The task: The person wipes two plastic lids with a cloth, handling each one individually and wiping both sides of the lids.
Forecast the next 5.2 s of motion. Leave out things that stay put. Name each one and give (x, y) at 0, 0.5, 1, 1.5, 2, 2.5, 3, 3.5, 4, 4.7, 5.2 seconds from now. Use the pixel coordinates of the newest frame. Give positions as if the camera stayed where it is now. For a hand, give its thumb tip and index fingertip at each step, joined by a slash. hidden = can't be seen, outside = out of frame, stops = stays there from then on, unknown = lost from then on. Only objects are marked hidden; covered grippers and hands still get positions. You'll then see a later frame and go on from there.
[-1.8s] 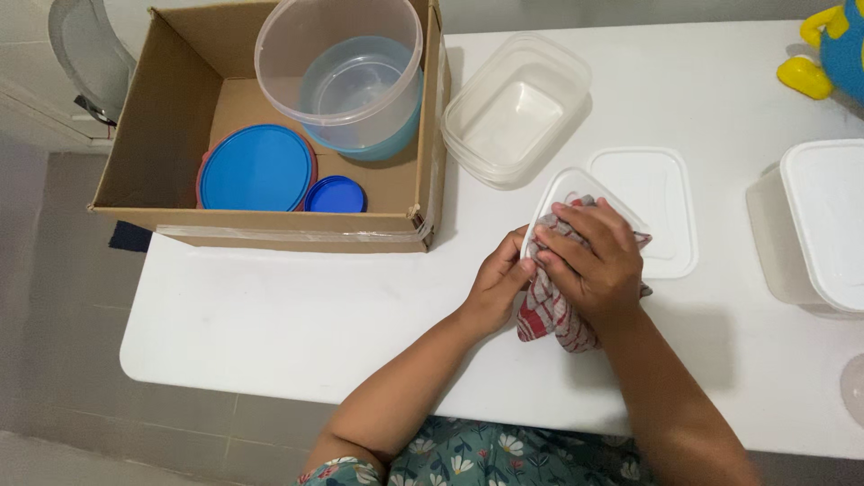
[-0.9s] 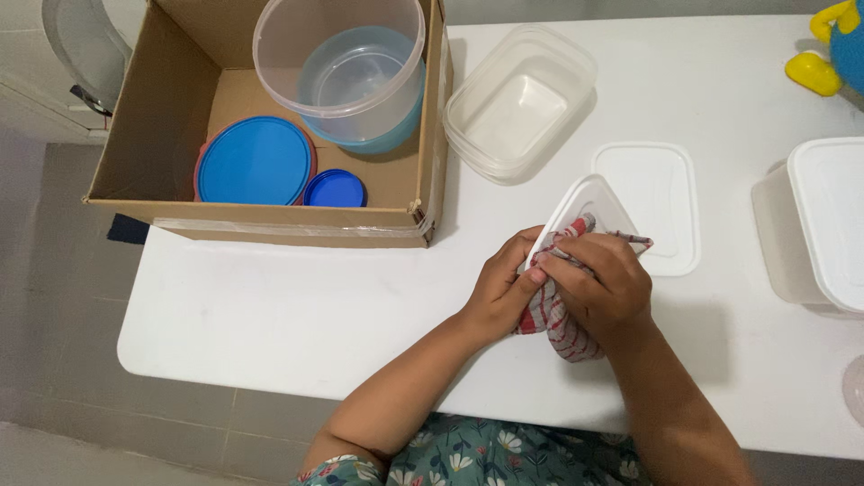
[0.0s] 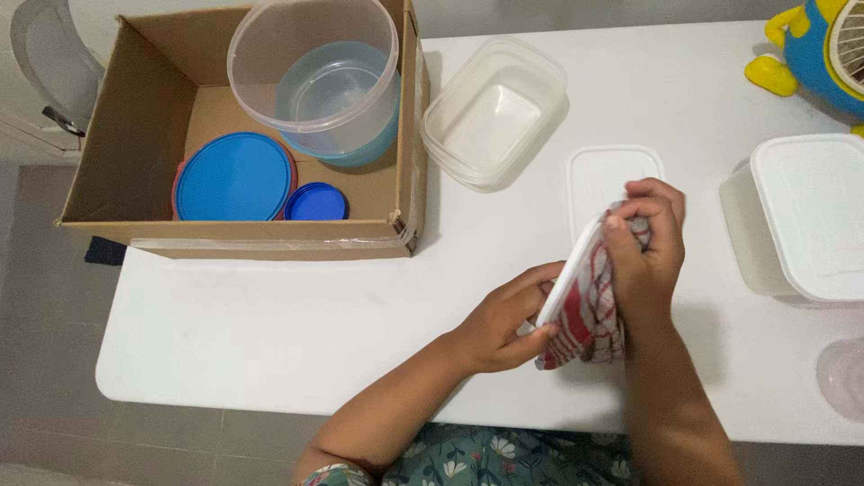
white rectangular plastic lid: (574, 273) (552, 278) (560, 272) (546, 302) (551, 274) (512, 237) (509, 234) (477, 218) (504, 228) (545, 261) (543, 274)
red and grey striped cloth: (591, 305) (578, 316) (595, 294) (590, 305) (585, 293) (553, 309) (534, 309) (504, 299) (519, 277) (541, 283) (553, 278)
left hand: (552, 326)/(560, 313) (527, 305)/(532, 274) (519, 295)/(524, 274) (533, 308)/(541, 280) (529, 289)/(534, 271) (467, 250)/(467, 233) (464, 268)/(523, 238) (410, 228)/(480, 207) (454, 245)/(521, 229) (498, 263)/(555, 265) (519, 267)/(572, 267)
right hand: (609, 221)/(615, 219) (581, 243)/(590, 240) (624, 215)/(641, 205) (592, 234)/(603, 222) (616, 213)/(626, 207) (569, 231)/(575, 221) (541, 262)/(560, 238) (481, 298)/(488, 295) (503, 284)/(496, 254) (534, 257)/(531, 219) (564, 234)/(566, 190)

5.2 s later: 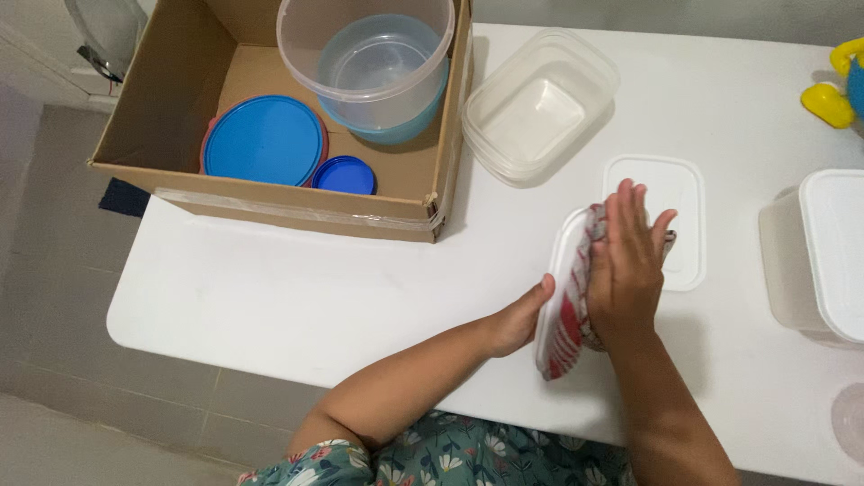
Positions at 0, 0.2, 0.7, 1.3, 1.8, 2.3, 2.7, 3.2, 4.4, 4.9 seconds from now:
white rectangular plastic lid: (567, 281) (571, 267) (540, 215) (559, 267) (536, 224) (560, 270) (544, 227) (559, 274) (552, 229) (578, 293)
red and grey striped cloth: (582, 286) (568, 281) (529, 269) (587, 254) (545, 265) (586, 261) (549, 268) (588, 266) (544, 278) (605, 283)
left hand: (546, 270)/(596, 277) (538, 265)/(592, 271) (488, 230)/(555, 223) (527, 269)/(589, 266) (477, 243)/(551, 214) (533, 276)/(592, 274) (494, 250)/(563, 233) (538, 284)/(588, 294) (504, 264)/(568, 244) (557, 315)/(591, 273)
right hand: (599, 242)/(609, 199) (571, 263)/(592, 208) (507, 311)/(520, 245) (591, 254)/(616, 205) (528, 280)/(545, 228) (577, 263)/(599, 220) (532, 283)/(551, 234) (590, 275)/(593, 237) (526, 306)/(543, 263) (596, 297)/(628, 251)

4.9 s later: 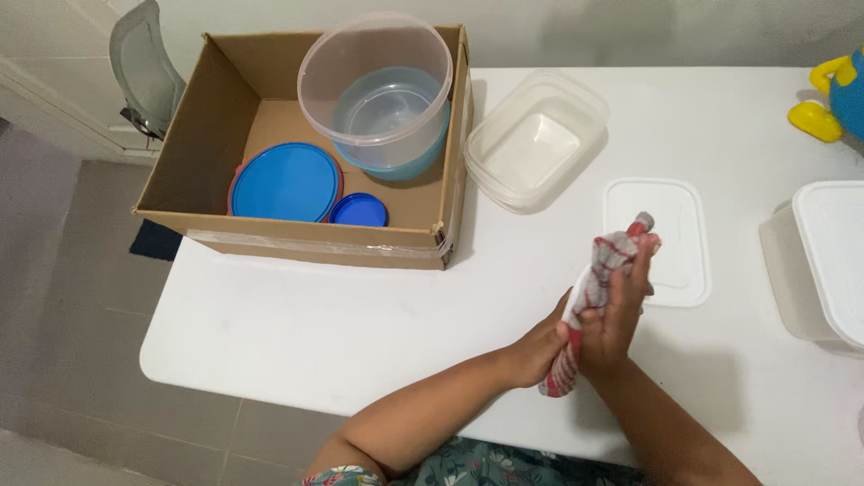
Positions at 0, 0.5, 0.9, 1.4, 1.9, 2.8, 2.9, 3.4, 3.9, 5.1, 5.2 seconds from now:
white rectangular plastic lid: (578, 304) (533, 243) (554, 270) (527, 248) (544, 233) (539, 254) (537, 251) (546, 283) (539, 264) (508, 236) (509, 237)
red and grey striped cloth: (598, 290) (525, 303) (575, 282) (574, 292) (601, 309) (518, 305) (503, 311) (565, 273) (569, 273) (531, 300) (535, 301)
left hand: (556, 323)/(591, 285) (506, 297)/(537, 268) (507, 300)/(583, 282) (464, 262)/(522, 238) (535, 273)/(500, 211) (478, 264)/(543, 248) (468, 261)/(517, 252) (514, 288)/(575, 274) (491, 271)/(553, 255) (443, 241)/(517, 206) (441, 240)/(516, 201)
right hand: (592, 304)/(616, 258) (520, 324)/(515, 292) (576, 279)/(599, 231) (585, 257)/(597, 228) (636, 267)/(623, 239) (521, 300)/(521, 261) (502, 318)/(498, 285) (579, 259)/(585, 223) (588, 251)/(594, 228) (535, 314)/(526, 306) (540, 313)/(532, 306)

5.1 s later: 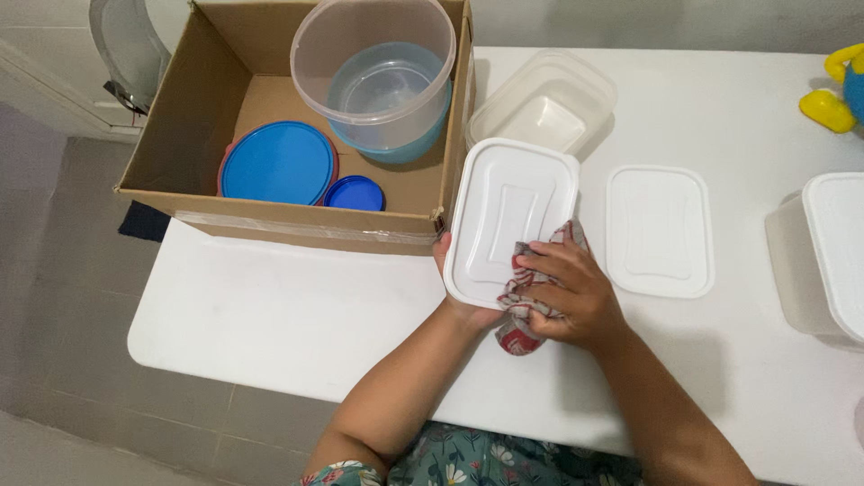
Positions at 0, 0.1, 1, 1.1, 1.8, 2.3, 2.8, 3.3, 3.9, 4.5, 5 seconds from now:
white rectangular plastic lid: (510, 223) (511, 223) (552, 263) (546, 249) (549, 266) (540, 238) (551, 274) (552, 274) (552, 278) (570, 289) (565, 280)
red and grey striped cloth: (532, 289) (535, 290) (568, 270) (556, 275) (576, 260) (535, 291) (577, 265) (576, 266) (573, 277) (597, 270) (585, 274)
left hand: (443, 226)/(520, 191) (441, 225)/(519, 186) (529, 278)/(584, 281) (518, 265)/(571, 252) (520, 266)/(577, 268) (492, 243)/(559, 234) (526, 288)/(580, 287) (533, 291)/(579, 258) (531, 282)/(579, 284) (551, 312)/(592, 262) (533, 333)/(583, 242)
right hand: (536, 303)/(527, 295) (541, 302)/(533, 295) (578, 260)/(587, 206) (552, 278)/(559, 222) (581, 253)/(593, 200) (516, 293)/(515, 246) (583, 247)/(601, 197) (580, 256)/(596, 200) (558, 275)/(542, 263) (631, 233)/(626, 203) (609, 233)/(611, 206)

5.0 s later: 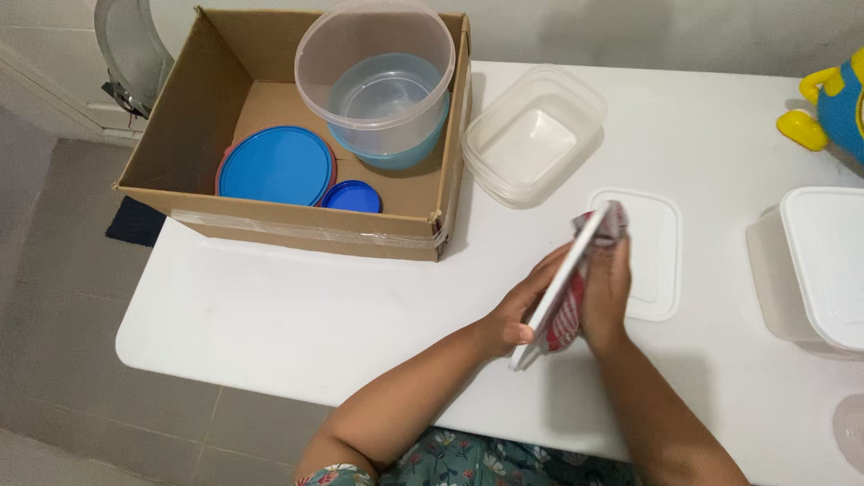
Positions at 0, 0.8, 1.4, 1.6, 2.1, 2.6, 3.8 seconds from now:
white rectangular plastic lid: (560, 285) (477, 229) (568, 253) (587, 258) (527, 233) (596, 260) (590, 263)
red and grey striped cloth: (578, 281) (519, 296) (541, 345) (579, 335) (525, 314) (602, 321) (595, 277)
left hand: (530, 334)/(576, 249) (460, 286)/(513, 245) (543, 326)/(560, 248) (567, 334)/(582, 266) (498, 281)/(520, 216) (582, 327)/(591, 268) (578, 339)/(585, 260)
right hand: (601, 242)/(602, 216) (501, 307)/(506, 254) (565, 314)/(573, 266) (607, 320)/(615, 258) (520, 317)/(536, 258) (626, 302)/(635, 241) (610, 261)/(622, 219)

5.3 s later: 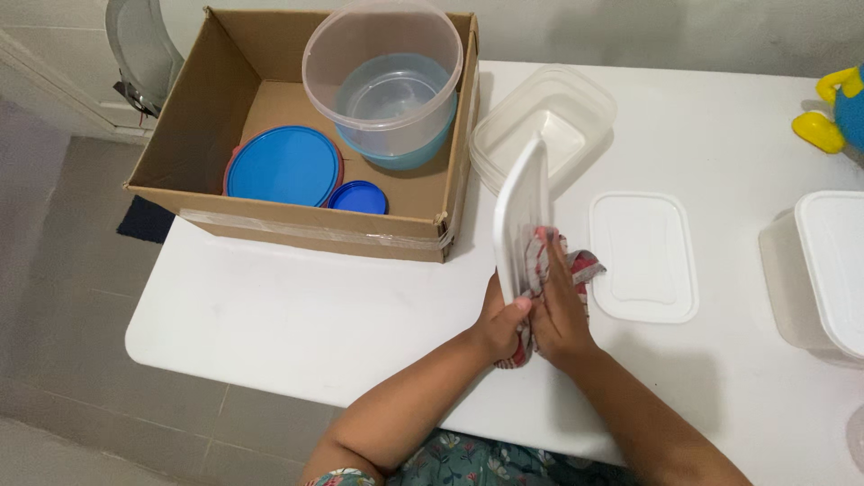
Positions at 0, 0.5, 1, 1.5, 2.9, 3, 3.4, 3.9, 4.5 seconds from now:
white rectangular plastic lid: (521, 223) (584, 263) (537, 230) (566, 248) (558, 244) (537, 233) (504, 207) (594, 266) (568, 238)
red and grey striped cloth: (543, 286) (594, 273) (548, 273) (565, 273) (572, 277) (563, 276) (538, 282) (605, 276) (563, 284)
left hand: (525, 299)/(541, 239) (572, 324)/(574, 247) (535, 303)/(546, 239) (558, 298)/(563, 245) (551, 303)/(565, 250) (532, 291)/(548, 249) (502, 276)/(524, 228) (571, 333)/(584, 265) (544, 310)/(571, 270)
right hand: (534, 291)/(542, 239) (575, 269)/(610, 219) (540, 285)/(562, 227) (554, 274)/(583, 223) (584, 252)/(592, 209) (567, 261)/(573, 217) (523, 294)/(528, 239) (588, 284)/(633, 224) (545, 299)/(552, 250)

